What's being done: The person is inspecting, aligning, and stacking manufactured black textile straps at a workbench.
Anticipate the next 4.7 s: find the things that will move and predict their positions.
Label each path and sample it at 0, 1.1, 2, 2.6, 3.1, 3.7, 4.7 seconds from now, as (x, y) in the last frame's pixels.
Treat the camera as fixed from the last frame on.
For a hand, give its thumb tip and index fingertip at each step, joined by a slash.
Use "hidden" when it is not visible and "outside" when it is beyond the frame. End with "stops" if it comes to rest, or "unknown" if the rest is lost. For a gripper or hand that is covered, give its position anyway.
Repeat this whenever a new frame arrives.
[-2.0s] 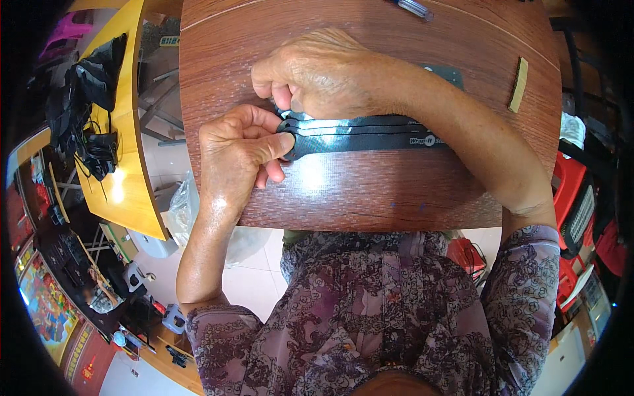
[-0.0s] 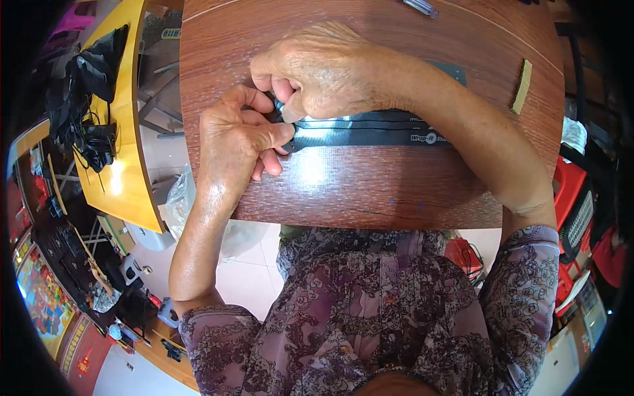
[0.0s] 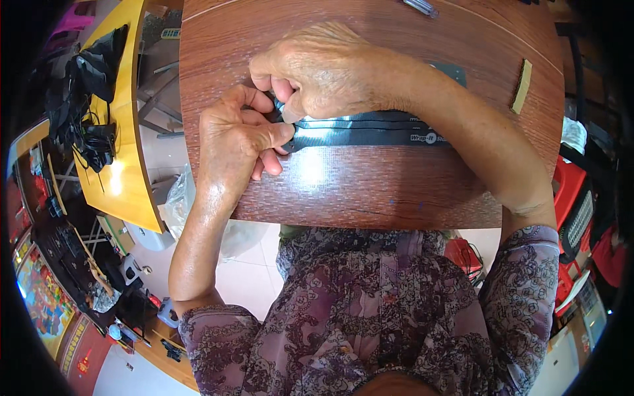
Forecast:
sheet of overlapping black straps: (365, 115) (367, 117) (367, 116) (411, 68) (410, 67) (409, 67) (359, 115)
left hand: (288, 125)/(272, 111) (291, 137)/(275, 123) (286, 133)/(276, 130) (281, 136)/(278, 132) (285, 136)/(273, 125) (284, 126)/(275, 126) (286, 130)/(277, 132)
right hand: (297, 105)/(278, 89) (295, 91)/(276, 83) (295, 92)/(274, 83) (294, 100)/(277, 85) (284, 98)/(281, 83) (287, 101)/(275, 84) (285, 94)/(274, 86)

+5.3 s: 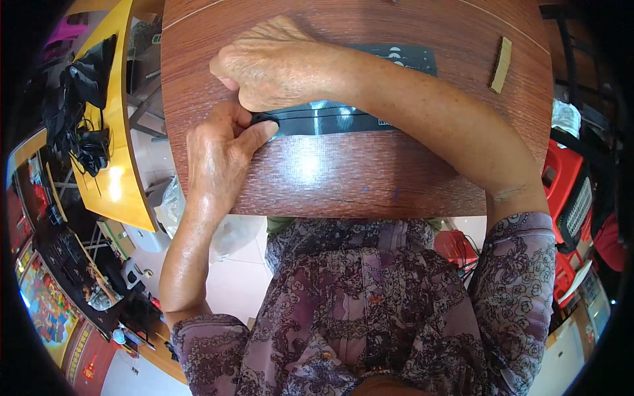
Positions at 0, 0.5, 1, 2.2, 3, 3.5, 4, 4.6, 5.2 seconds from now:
sheet of overlapping black straps: (332, 103) (381, 56) (386, 56) (339, 83) (358, 95) (377, 55) (342, 72) (357, 79) (340, 72)
pair of black straps: (337, 122) (338, 123) (338, 122) (339, 120) (338, 115) (277, 134) (547, 114) (404, 208) (375, 191)
left hand: (260, 125)/(245, 126) (273, 131)/(256, 136) (273, 129)/(256, 135) (278, 131)/(267, 126) (247, 102)/(258, 108) (276, 92)/(264, 82) (298, 105)/(258, 95) (342, 206)/(330, 173) (327, 167)/(336, 111)
right hand: (253, 98)/(248, 82) (257, 93)/(245, 84) (254, 88)/(251, 82) (253, 93)/(239, 89) (300, 127)/(292, 113) (296, 137)/(301, 119) (608, 129)/(600, 115) (374, 202)/(370, 182) (422, 98)/(440, 96)

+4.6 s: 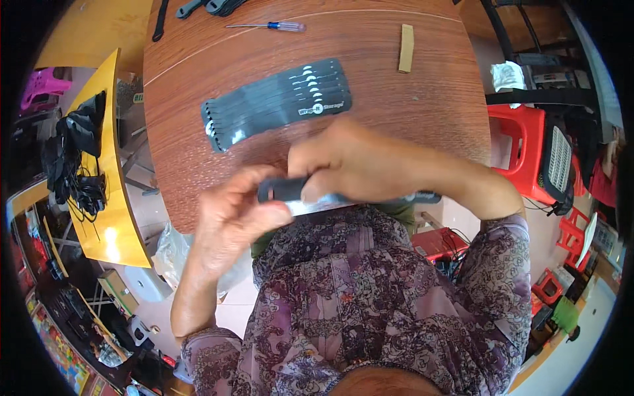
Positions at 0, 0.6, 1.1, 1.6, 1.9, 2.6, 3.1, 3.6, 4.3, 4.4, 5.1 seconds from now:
sheet of overlapping black straps: (275, 101) (276, 103) (275, 106) (280, 114) stops
pair of black straps: (342, 195) (316, 188) (283, 183) (297, 210) (282, 171) (276, 146) stops
left hand: (283, 200)/(275, 180) (269, 174)/(273, 132) (236, 170)/(243, 137) (233, 201)/(241, 184) (228, 184)/(228, 180) (215, 166)/(218, 169) (212, 169)/(217, 171) (209, 164)/(216, 166) stops
right hand: (312, 194)/(305, 178) (346, 105)/(365, 98) (348, 106)/(371, 97) (302, 175)/(301, 148) (341, 179)/(343, 177) (350, 120)/(347, 120) (353, 123)/(350, 122) (354, 121)/(351, 122) stops

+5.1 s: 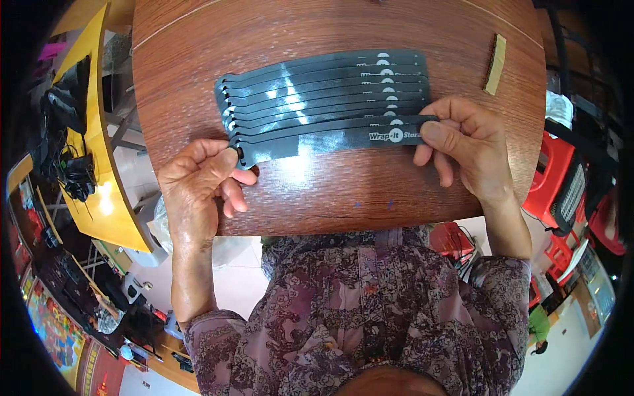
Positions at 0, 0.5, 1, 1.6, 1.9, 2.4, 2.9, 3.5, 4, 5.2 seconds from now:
pair of black straps: (332, 136) (326, 139) (334, 137) (349, 135) (350, 137) (350, 136) (352, 135) (352, 135) (339, 138) (332, 127)
left hand: (229, 147)/(236, 153) (229, 147)/(235, 152) (232, 148)/(235, 154) (228, 146)/(232, 153) (228, 145)/(231, 154) (228, 147)/(231, 153) (229, 146)/(232, 153) (230, 145)/(232, 154) (225, 149)/(227, 156) (243, 139)/(242, 142)
right hand: (427, 125)/(418, 121) (425, 124)/(417, 120) (428, 125)/(422, 121) (428, 129)/(425, 128) (431, 133)/(428, 132) (430, 135)/(433, 130) (432, 134)/(437, 127) (429, 132)/(436, 123) (419, 124)/(428, 122) (423, 113)/(430, 113)

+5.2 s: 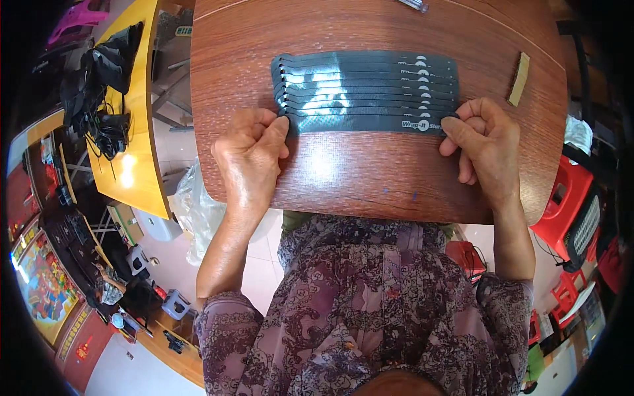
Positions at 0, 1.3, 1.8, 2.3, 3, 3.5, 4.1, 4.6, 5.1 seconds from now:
tan cardboard strip: (519, 79) (519, 79) (519, 79) (519, 79) (506, 65) (436, 97) (432, 94) (431, 89) (328, 87)
left hand: (282, 121)/(280, 124) (333, 110)/(312, 51) (345, 154)/(318, 71) (257, 113)/(233, 74) (284, 107)/(271, 84) (290, 105)/(280, 82) (296, 110)/(285, 86) (292, 108)/(283, 83) (300, 113)/(288, 86)
right hand: (449, 120)/(456, 122) (423, 131)/(445, 77) (398, 171)/(418, 94) (492, 129)/(520, 101) (496, 61)/(509, 69) (439, 93)/(439, 97) (436, 85)/(444, 96) (436, 85)/(443, 95) (333, 83)/(346, 88)

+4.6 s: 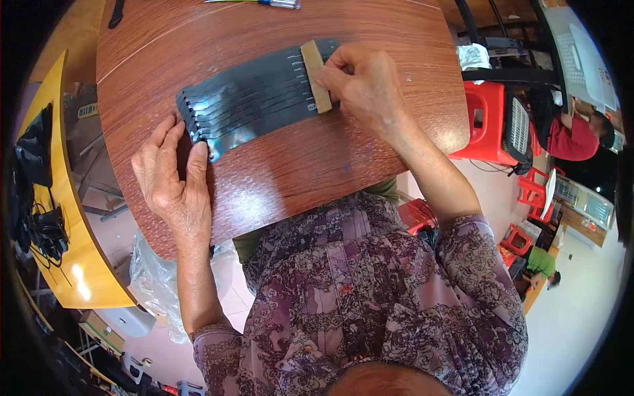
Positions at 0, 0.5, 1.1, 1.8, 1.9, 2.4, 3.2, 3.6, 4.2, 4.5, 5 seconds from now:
sheet of overlapping black straps: (258, 93) (258, 93) (258, 93) (258, 93) (258, 93) (261, 92) (240, 110) (240, 113) (243, 113) (247, 113) (254, 110)
pair of black straps: (271, 119) (271, 119) (271, 119) (271, 119) (271, 119) (265, 127) (258, 146) (259, 150) stops
tan cardboard strip: (316, 76) (220, 113) (218, 109) (338, 63) (367, 59) (380, 65) (388, 69) (389, 72) (390, 72) (388, 73) (389, 59)
left hand: (198, 144)/(182, 123) (206, 147)/(187, 124) (205, 143)/(187, 121) (175, 132)/(171, 118) (169, 129)/(168, 119) (179, 134)/(171, 131) (156, 150)/(161, 144) (149, 146)/(157, 141) (153, 140)/(161, 152) (158, 150)/(161, 154) (163, 155)/(156, 149)
right hand: (318, 70)/(329, 77) (226, 106)/(239, 106) (221, 99)/(235, 98) (344, 60)/(347, 66) (371, 59)/(375, 65) (386, 63)/(390, 69) (411, 62)/(410, 60) (400, 68)/(401, 67) (387, 79)/(390, 76) (383, 84)/(388, 78) (348, 108)/(354, 79)

